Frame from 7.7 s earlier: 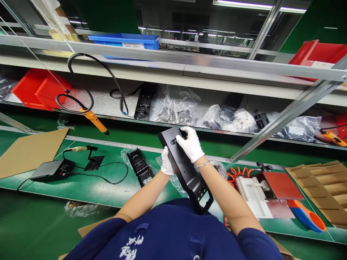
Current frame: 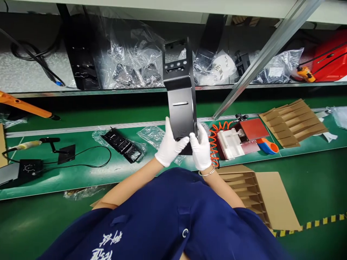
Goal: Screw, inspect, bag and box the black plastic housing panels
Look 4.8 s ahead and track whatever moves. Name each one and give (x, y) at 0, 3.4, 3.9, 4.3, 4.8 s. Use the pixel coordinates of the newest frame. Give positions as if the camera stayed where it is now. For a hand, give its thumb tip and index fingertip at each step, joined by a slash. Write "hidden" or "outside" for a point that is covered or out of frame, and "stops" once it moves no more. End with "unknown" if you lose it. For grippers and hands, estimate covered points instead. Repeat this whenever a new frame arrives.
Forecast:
black plastic housing panel: (181, 100) (186, 145) (183, 145) (218, 155) (211, 180)
left hand: (188, 135)/(173, 115) (144, 123)/(144, 125) unknown
right hand: (192, 134)/(195, 123) (238, 152)/(254, 143) (249, 154)/(255, 138) (249, 172)/(250, 169) (233, 201)/(236, 201)

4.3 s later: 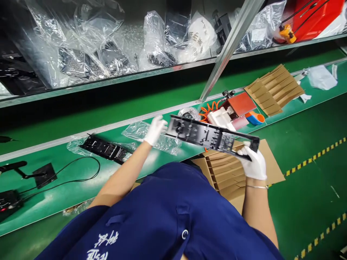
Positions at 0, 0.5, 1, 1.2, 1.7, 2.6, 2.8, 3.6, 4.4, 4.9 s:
black plastic housing panel: (213, 138) (210, 162) (207, 157) (204, 157) (197, 153) (178, 137) (176, 132) (167, 133) (162, 121) (165, 134)
clear plastic bag: (149, 137) (149, 135) (149, 136) (148, 137) (151, 140) (163, 134) (161, 126) (154, 128) (163, 122) (167, 134)
left hand: (173, 127)/(168, 123) (180, 150)/(178, 147) (176, 153)/(176, 149) (175, 150)/(174, 146) (180, 153)/(179, 149) (188, 148)/(184, 150) (181, 145)/(179, 145) (178, 136)/(174, 135) (153, 108)/(156, 116) (178, 149)/(174, 153)
right hand: (244, 147)/(244, 144) (232, 175)/(234, 174) (230, 167)/(232, 166) (226, 165)/(228, 164) (215, 160)/(218, 158) (192, 144)/(194, 146) (188, 145)/(192, 146) (177, 146)/(181, 141) (191, 126)/(189, 123) unknown

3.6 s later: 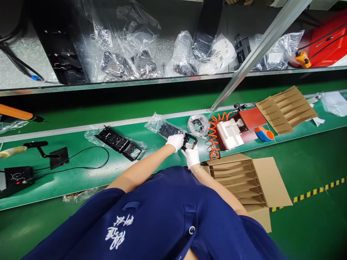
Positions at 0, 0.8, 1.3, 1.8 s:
black plastic housing panel: (177, 135) (176, 123) (179, 135) (182, 134)
clear plastic bag: (165, 129) (177, 124) (181, 135) (180, 136)
left hand: (186, 140)/(182, 138) (170, 110)/(171, 117) (190, 151)/(184, 154) (168, 137)/(174, 130)
right hand: (184, 149)/(189, 145) (202, 132)/(200, 129) unknown

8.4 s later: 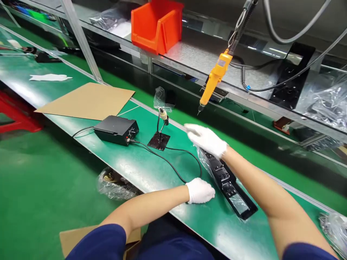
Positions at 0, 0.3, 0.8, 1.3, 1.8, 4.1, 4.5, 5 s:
black plastic housing panel: (228, 182) (227, 182) (225, 183) (223, 184) (223, 201) (224, 200) (224, 199) (224, 197)
yellow-handled corded soldering iron: (163, 114) (162, 109) (255, 118) (312, 168) (293, 170) hidden hidden (243, 158)
right hand: (186, 138)/(181, 129) (154, 103)/(157, 106) (231, 106)/(232, 110) (293, 147)/(287, 144) (339, 161)/(325, 160) unknown

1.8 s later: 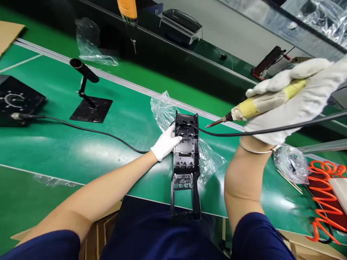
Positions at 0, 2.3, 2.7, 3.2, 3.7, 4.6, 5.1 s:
yellow-handled corded soldering iron: (260, 104) hidden hidden (203, 110) (202, 111) (198, 113) (199, 113)
left hand: (185, 137)/(183, 123) (181, 131)/(177, 133) (179, 132)/(177, 133) (179, 133)/(177, 133) unknown

